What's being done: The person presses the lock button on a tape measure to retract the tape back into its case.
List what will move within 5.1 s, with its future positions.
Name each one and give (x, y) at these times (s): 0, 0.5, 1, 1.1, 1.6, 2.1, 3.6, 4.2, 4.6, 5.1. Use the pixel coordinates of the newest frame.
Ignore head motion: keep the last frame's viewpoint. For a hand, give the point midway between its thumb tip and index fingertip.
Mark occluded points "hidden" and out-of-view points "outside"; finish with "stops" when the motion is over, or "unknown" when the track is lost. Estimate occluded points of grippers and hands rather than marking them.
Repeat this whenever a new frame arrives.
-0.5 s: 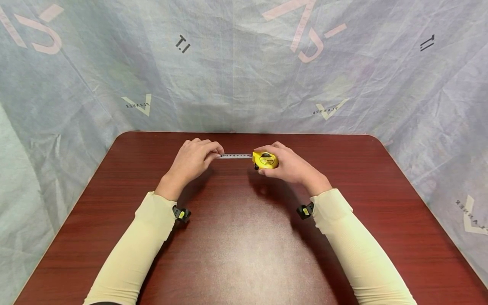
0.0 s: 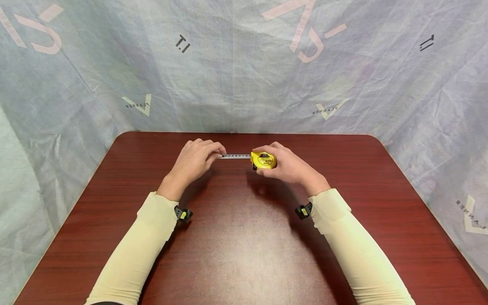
left hand: (223, 155) (226, 156) (231, 157) (231, 157) (233, 157) (235, 155) (240, 156) (240, 155) (241, 157) (237, 156)

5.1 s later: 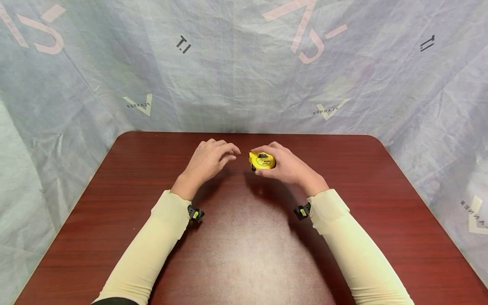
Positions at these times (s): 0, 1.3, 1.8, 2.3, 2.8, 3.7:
yellow tape measure: (263, 161) (286, 165) (303, 168) (319, 170) (329, 172) (336, 176)
left hand: (238, 156) (218, 160) (205, 162) (188, 165) (175, 168) (169, 169)
right hand: (254, 163) (279, 167) (297, 169) (313, 171) (323, 173) (331, 177)

